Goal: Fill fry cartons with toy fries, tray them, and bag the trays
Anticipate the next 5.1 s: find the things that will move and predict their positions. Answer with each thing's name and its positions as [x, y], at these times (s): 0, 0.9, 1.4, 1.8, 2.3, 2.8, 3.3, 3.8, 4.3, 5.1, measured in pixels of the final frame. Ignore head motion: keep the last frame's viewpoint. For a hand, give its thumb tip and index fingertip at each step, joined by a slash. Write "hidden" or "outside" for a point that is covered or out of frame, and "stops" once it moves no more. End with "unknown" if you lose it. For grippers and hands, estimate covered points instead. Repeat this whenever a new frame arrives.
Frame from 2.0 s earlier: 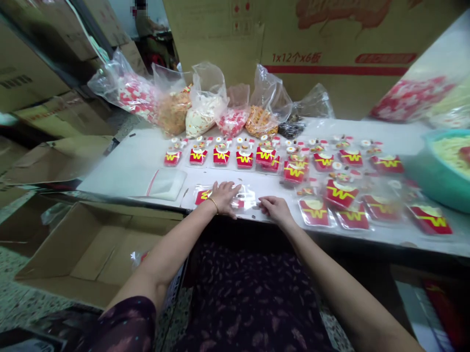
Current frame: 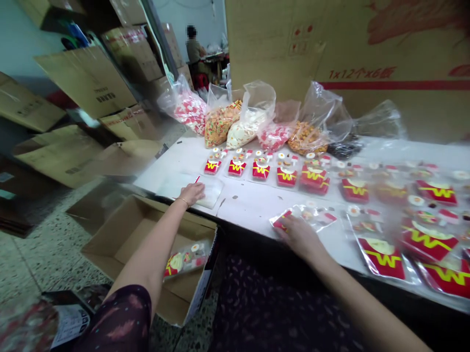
clear tray with red toy fry carton: [303, 221] [305, 212] [293, 217] [282, 221] [281, 222] [274, 222] [229, 201] [224, 202] [253, 210] [185, 259]
clear plastic sleeve bag: [195, 190] [245, 210] [237, 210] [230, 212] [244, 213] [265, 219] [230, 204] [224, 207] [254, 211] [185, 259]
left hand: [204, 192]/[205, 186] [262, 211]/[263, 214] [257, 203]/[256, 201] [253, 200]/[256, 198] [260, 215]/[261, 215] [272, 214]/[274, 218] [304, 210]/[306, 212] [214, 211]/[208, 202] [250, 224]/[259, 195] [197, 272]/[193, 240]
right hand: [280, 225]/[279, 223] [302, 226]/[307, 199] [294, 234]/[294, 204] [290, 242]/[284, 210] [291, 239]/[280, 207] [305, 214]/[304, 217] [287, 224]/[282, 231] [269, 224]/[263, 220] [308, 225]/[302, 218] [304, 235]/[300, 233]

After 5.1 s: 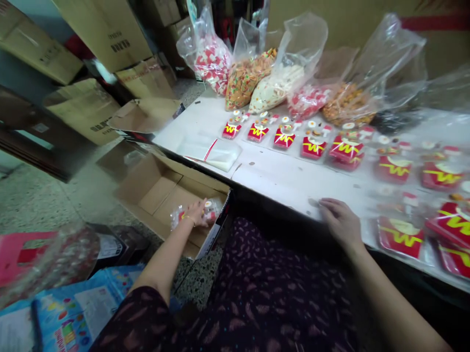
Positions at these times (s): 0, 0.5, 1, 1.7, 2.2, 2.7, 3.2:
clear tray with red toy fry carton: [400, 230] [400, 229] [374, 205] [344, 199] [319, 197] [306, 197] [303, 197]
clear plastic sleeve bag: hidden [211, 153] [207, 152] [260, 172] [268, 184] [261, 178] [266, 182]
left hand: [207, 226]/[205, 200] [215, 158]/[214, 151] [220, 155]/[218, 158] [276, 183]/[275, 185] [288, 186]/[288, 189] [282, 172]/[281, 176] [285, 186]/[294, 184]
right hand: [320, 206]/[315, 204] [380, 252]/[375, 249] [335, 210]/[328, 211] [337, 213]/[341, 182] [313, 212]/[322, 183] [305, 214]/[309, 185] [308, 214]/[307, 180]

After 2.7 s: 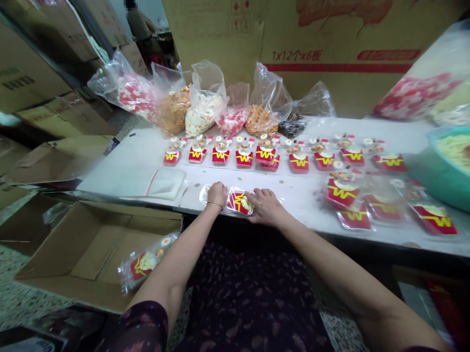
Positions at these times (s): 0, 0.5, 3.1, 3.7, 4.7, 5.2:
clear tray with red toy fry carton: [248, 202] [246, 203] [152, 252] stops
clear tray with red toy fry carton: [342, 190] [342, 190] hidden [271, 194] [268, 197] [268, 197]
clear plastic sleeve bag: [207, 197] [211, 200] [152, 252] stops
clear plastic sleeve bag: hidden hidden [150, 186] [152, 184] [206, 191] [207, 189]
left hand: [224, 186]/[225, 190] [228, 198]/[235, 195] [162, 187]/[160, 181] [172, 180]/[172, 183] [226, 193]/[225, 196] [228, 193]/[225, 196]

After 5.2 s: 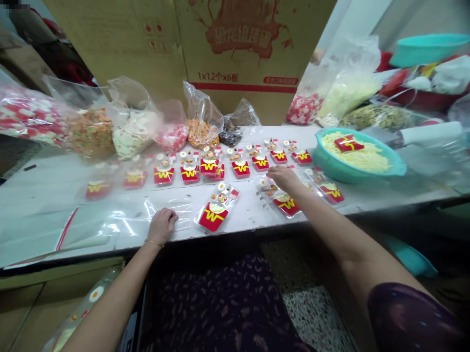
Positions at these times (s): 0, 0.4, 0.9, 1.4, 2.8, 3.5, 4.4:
clear tray with red toy fry carton: [217, 209] [217, 209] [217, 209] [217, 209] [207, 216] [204, 221] [186, 224]
clear plastic sleeve bag: [151, 217] [149, 220] [152, 218] [150, 218] [145, 238] [161, 231] [189, 223]
left hand: [177, 215]/[176, 219] [177, 216]/[175, 219] [176, 216]/[176, 219] [176, 216]/[176, 219] [180, 211]/[180, 215] [185, 223]/[190, 218] [222, 203]/[224, 204]
right hand: [274, 176]/[269, 179] [275, 180]/[265, 179] [216, 217]/[209, 218] [215, 218]/[206, 213] [210, 232]/[199, 209] [212, 236]/[194, 214] [216, 209]/[217, 211]

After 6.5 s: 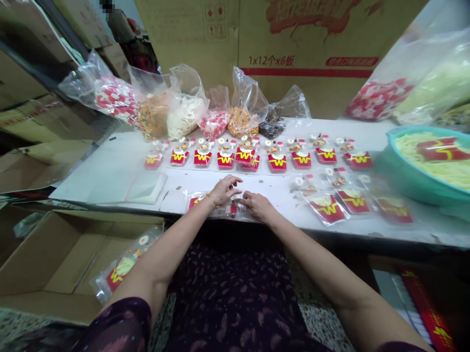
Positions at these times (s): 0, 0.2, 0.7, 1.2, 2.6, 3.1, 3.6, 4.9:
clear tray with red toy fry carton: [213, 203] [218, 202] [192, 205] [126, 264] [137, 240] [137, 239] [136, 239] [135, 236]
clear tray with red toy fry carton: [323, 202] [323, 202] [323, 202] hidden hidden hidden hidden [289, 198]
clear plastic sleeve bag: [216, 203] [219, 202] [196, 204] [126, 264] [137, 240] [137, 239] [136, 239] [135, 236]
left hand: [238, 189]/[241, 185] [227, 209]/[225, 187] [201, 223]/[199, 191] [141, 277]/[132, 247] [119, 238]/[136, 233] unknown
right hand: [245, 204]/[234, 202] [252, 201]/[239, 197] [259, 199]/[258, 199] [221, 213]/[220, 213] [113, 232]/[134, 229] [170, 224]/[167, 221] [210, 212]/[210, 210] [270, 209]/[264, 192]

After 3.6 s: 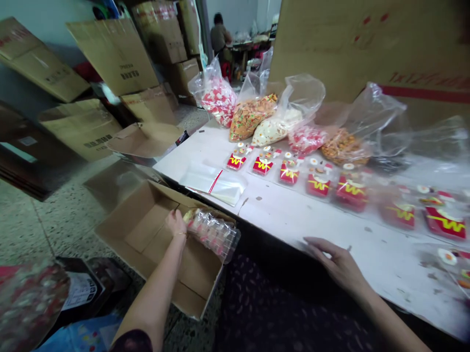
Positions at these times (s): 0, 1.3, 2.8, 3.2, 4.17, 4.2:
clear tray with red toy fry carton: [209, 232] [273, 261] stops
clear tray with red toy fry carton: hidden [457, 287] [368, 245] [349, 250] [334, 251] [333, 251]
clear plastic sleeve bag: [209, 232] [273, 261] stops
clear plastic sleeve bag: hidden [264, 204] [294, 227] [275, 219] [269, 215] [269, 216]
left hand: [184, 208]/[184, 206] [281, 204]/[279, 206] [317, 229]/[316, 231] [305, 220]/[303, 217] [298, 216]/[304, 214] [299, 217]/[307, 214]
right hand: [313, 248]/[305, 243] [410, 285]/[395, 254] [365, 264]/[377, 231] [348, 272]/[353, 235] [343, 276]/[331, 237] [343, 276]/[331, 236]

